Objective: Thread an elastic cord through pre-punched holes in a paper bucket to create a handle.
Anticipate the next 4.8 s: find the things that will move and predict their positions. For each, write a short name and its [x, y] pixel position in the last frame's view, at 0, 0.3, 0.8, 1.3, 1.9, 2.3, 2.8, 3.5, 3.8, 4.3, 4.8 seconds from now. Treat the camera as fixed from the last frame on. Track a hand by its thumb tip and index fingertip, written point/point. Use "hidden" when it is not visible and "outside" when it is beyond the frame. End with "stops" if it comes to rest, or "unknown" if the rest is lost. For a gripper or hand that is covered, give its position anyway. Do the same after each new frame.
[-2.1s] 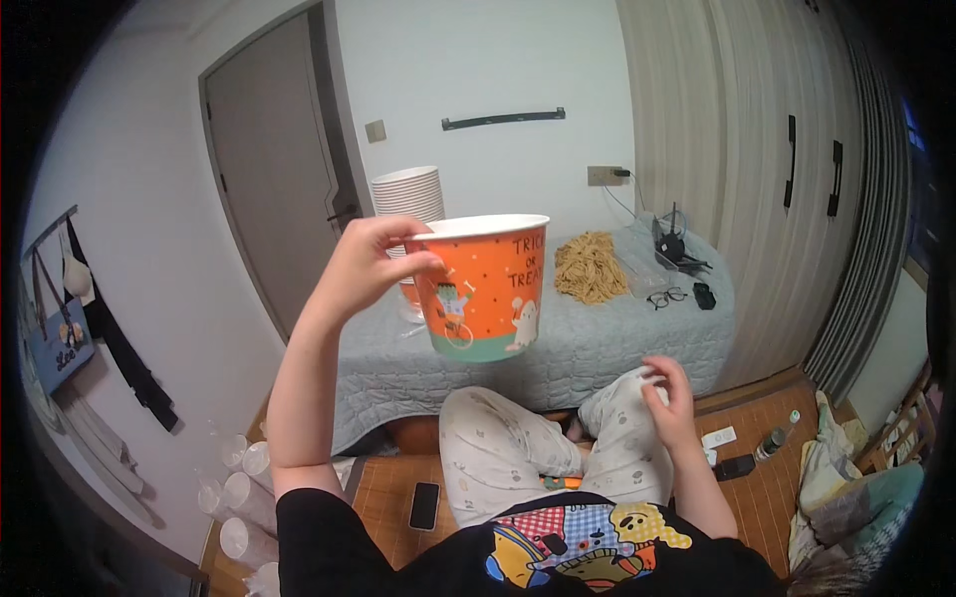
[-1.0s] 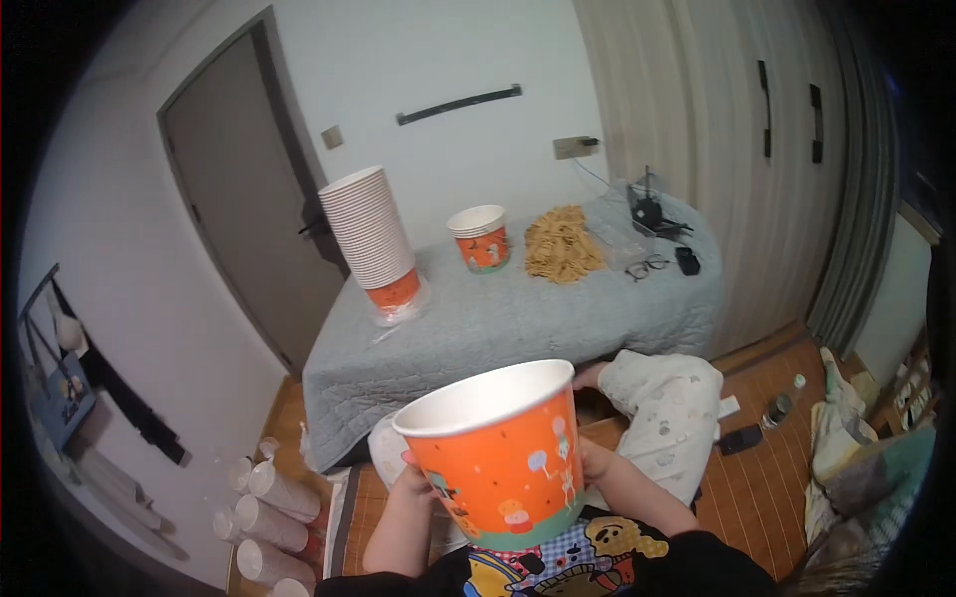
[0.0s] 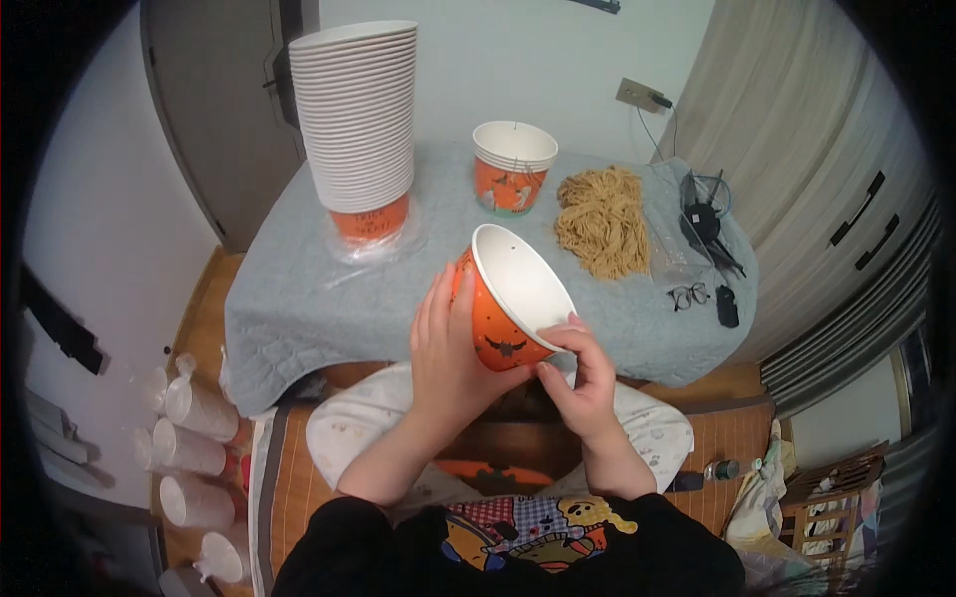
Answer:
orange Halloween paper bucket: [508, 298] [474, 254] [450, 265] [454, 263] [470, 261] [480, 261] [477, 307] [467, 252] stops
tan elastic cord: hidden hidden hidden hidden hidden hidden hidden hidden [561, 366] [510, 349] [537, 350]
left hand: [528, 362]/[470, 269] [490, 313]/[437, 220] [467, 320]/[406, 244] [474, 316]/[422, 237] [448, 307]/[416, 243] [431, 256]/[412, 222] [399, 263]/[401, 239] [454, 288]/[418, 250] [430, 277]/[405, 230] [470, 310]/[451, 280] [478, 387]/[479, 349]
right hand: [540, 366]/[547, 340] [496, 309]/[499, 294] [472, 317]/[468, 305] [486, 315]/[482, 306] [635, 251]/[636, 249] [704, 240]/[710, 233] [601, 243]/[606, 236] [695, 289]/[697, 290] [609, 326]/[614, 319] [561, 337]/[562, 333] [539, 359]/[541, 351]

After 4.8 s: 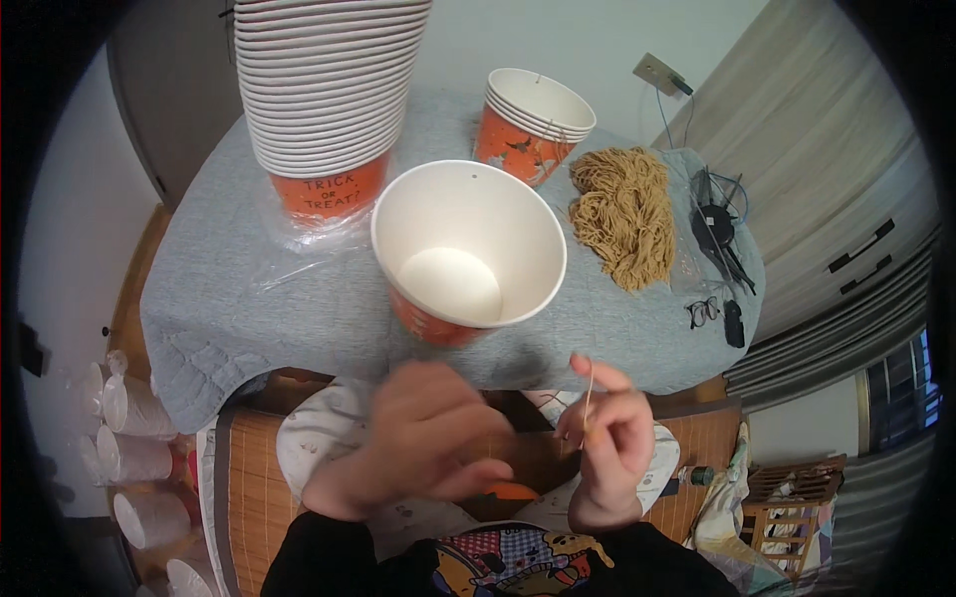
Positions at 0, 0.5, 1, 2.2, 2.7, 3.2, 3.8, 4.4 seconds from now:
tan elastic cord: [583, 415] [500, 390] [481, 405] [522, 383] [516, 405] [478, 364] [477, 349] [485, 344]
left hand: [500, 465]/[504, 417] [490, 407]/[499, 449] [464, 391]/[467, 434] [519, 389]/[524, 406] [512, 407]/[510, 408] [477, 381]/[473, 392] [473, 357]/[465, 364] [480, 355]/[475, 347]
right hand: [585, 427]/[589, 418] [481, 491]/[473, 482] [459, 480]/[454, 473] [527, 391]/[559, 337] [517, 403]/[580, 346] [522, 357]/[600, 321] [501, 334]/[490, 314] [504, 341]/[482, 317]

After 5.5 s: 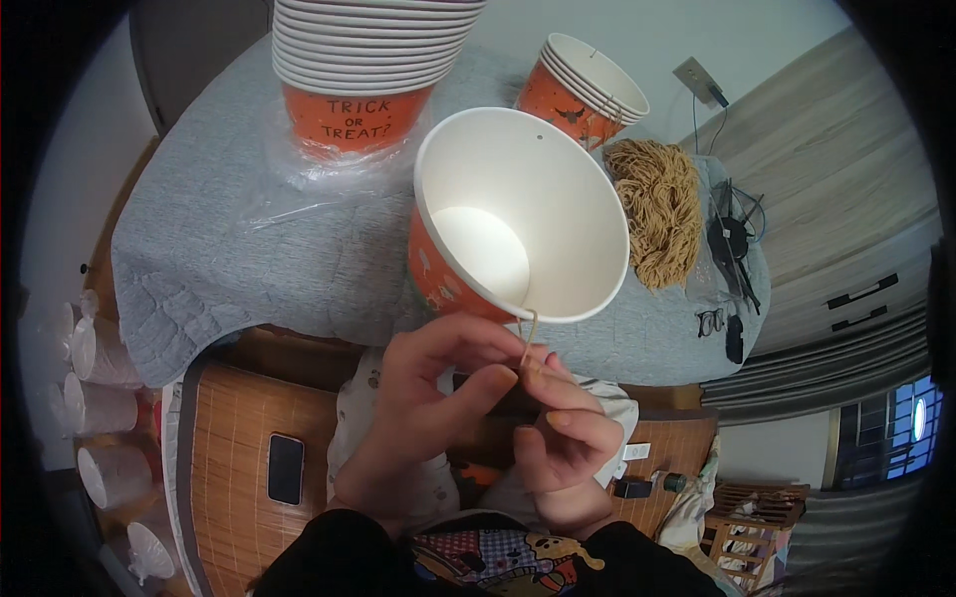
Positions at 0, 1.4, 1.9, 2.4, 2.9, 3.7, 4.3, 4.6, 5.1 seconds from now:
tan elastic cord: [529, 340] [519, 338] [519, 338] [517, 335] [510, 326] stops
left hand: [510, 368]/[510, 340] [493, 349]/[493, 342] [496, 356]/[503, 335] [506, 366]/[506, 351] [491, 348]/[487, 331] [472, 339]/[461, 326] [467, 348]/[466, 337] [475, 355]/[466, 333] [469, 349]/[467, 333]
right hand: [516, 425]/[548, 418] [520, 383]/[569, 398] [512, 376]/[549, 393] [514, 376]/[575, 393] [518, 351]/[601, 380] [484, 351]/[558, 382] [489, 344]/[566, 375] [495, 345]/[568, 388] [491, 345]/[565, 393]

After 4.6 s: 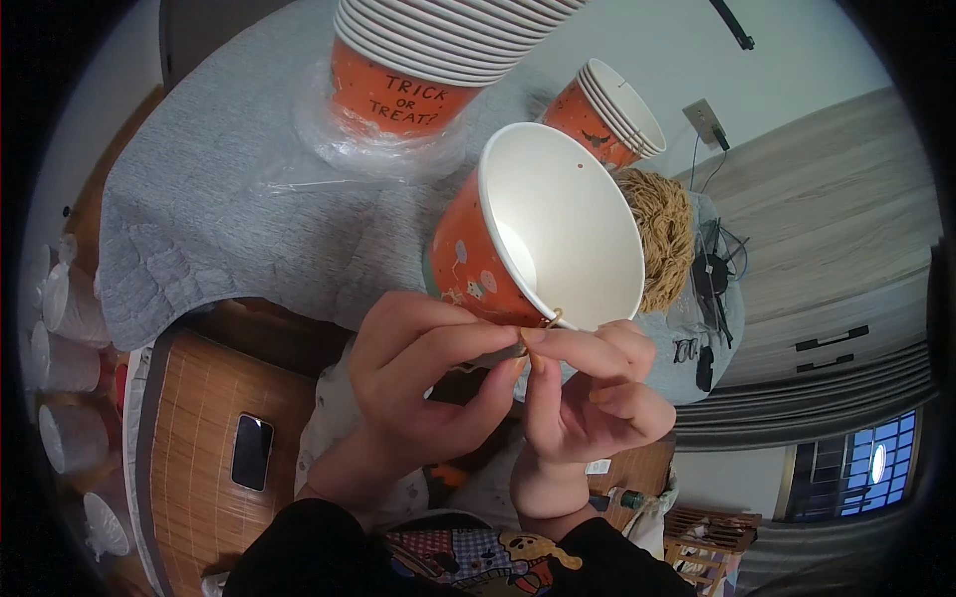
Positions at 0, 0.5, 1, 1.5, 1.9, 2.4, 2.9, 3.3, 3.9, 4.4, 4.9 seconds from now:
left hand: [501, 355]/[505, 333] [496, 348]/[504, 333] [500, 352]/[507, 342] [504, 357]/[517, 344] [512, 362]/[524, 354] [509, 354]/[506, 337] [521, 346]/[524, 331] [517, 338]/[523, 323] [522, 343]/[522, 327] [524, 343]/[522, 334] [533, 354]/[529, 357]
right hand: [527, 347]/[594, 393] [522, 347]/[589, 397] [524, 356]/[584, 408] [526, 355]/[586, 402] [536, 358]/[598, 402] [554, 364]/[602, 367] [535, 353]/[582, 347] [532, 344]/[582, 343] [525, 349]/[577, 346] [549, 350]/[604, 337] [545, 332]/[614, 308]

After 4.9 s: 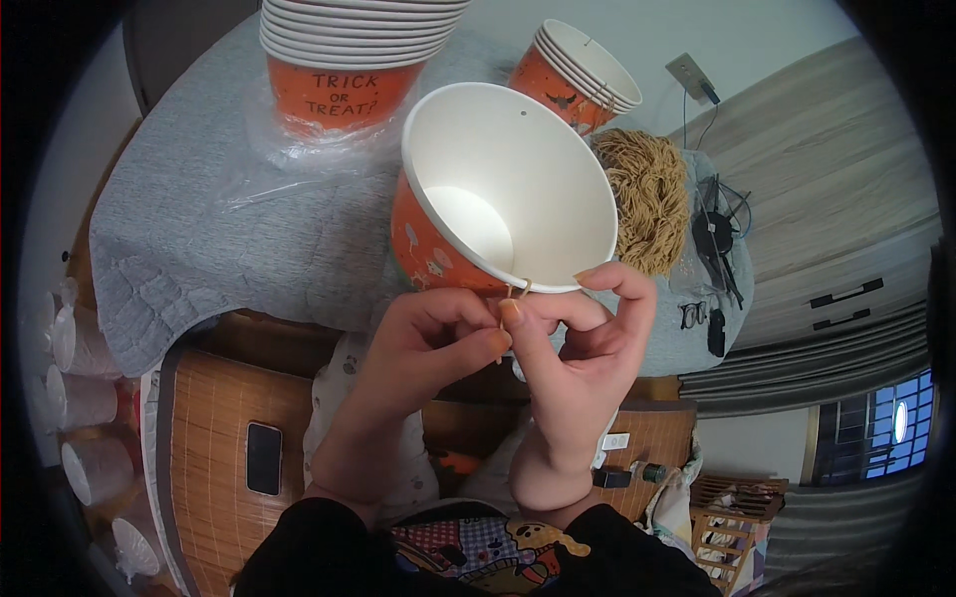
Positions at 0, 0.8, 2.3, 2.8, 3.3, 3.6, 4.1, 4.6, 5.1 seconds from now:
orange Halloween paper bucket: [503, 194] [503, 194] [503, 194] [503, 194] [496, 214] [525, 218] [504, 210] stops
tan elastic cord: [514, 301] [521, 306] [523, 321] [517, 332] [512, 358] [495, 375] [509, 338] [503, 338] [499, 337]
left hand: [500, 335]/[498, 339] [510, 338]/[518, 339] [508, 350]/[513, 340] [500, 374]/[505, 358] [503, 396]/[518, 379] [495, 360]/[509, 340] [497, 363]/[495, 349] [492, 351]/[489, 338] [490, 339]/[467, 342]
right hand: [505, 311]/[583, 277] [537, 351]/[582, 343] [493, 361]/[514, 346] [486, 372]/[502, 355] [489, 417]/[496, 406] [486, 427]/[488, 416] [484, 412]/[490, 402] [470, 427]/[466, 416] [470, 437]/[467, 428]

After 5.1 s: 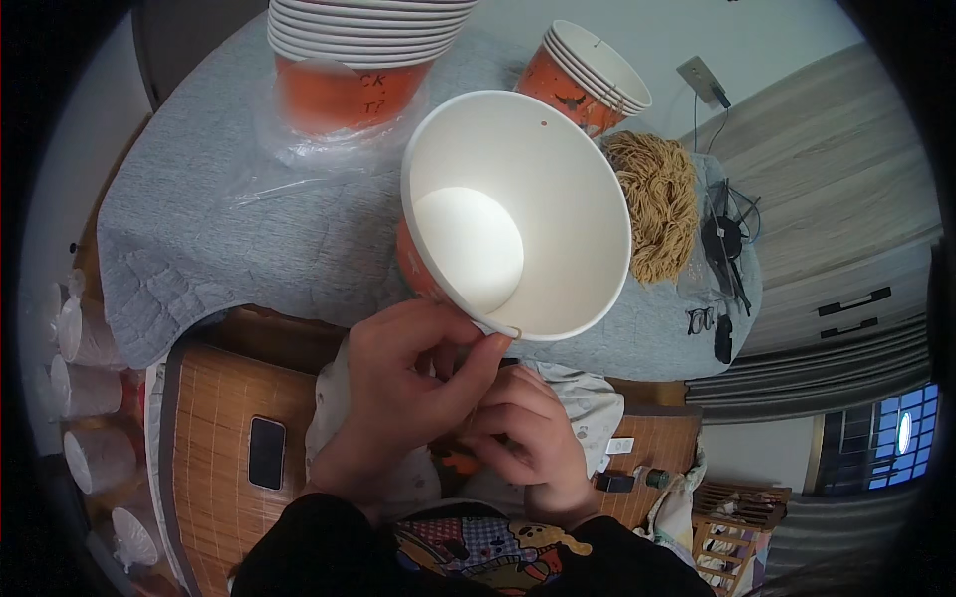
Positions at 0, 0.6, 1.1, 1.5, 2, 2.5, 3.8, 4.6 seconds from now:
orange Halloween paper bucket: [512, 216] [515, 238] [575, 442] [557, 325] [556, 240] stops
tan elastic cord: [505, 337] [511, 418] [593, 485] [610, 324] [582, 259] [613, 275] [573, 289] [581, 271]
left hand: [495, 339]/[472, 341] [500, 364]/[480, 331] [480, 503]/[485, 472] [410, 287]/[375, 211] [552, 433]/[544, 414] [562, 366]/[589, 398] [564, 370]/[589, 366] [571, 403]/[529, 407]
right hand: [473, 437]/[470, 428] [547, 489]/[548, 492] [748, 413]/[717, 410] [721, 410]/[678, 405] [574, 401]/[572, 380] [639, 443]/[643, 434] [574, 392]/[611, 383] [632, 389]/[671, 395]

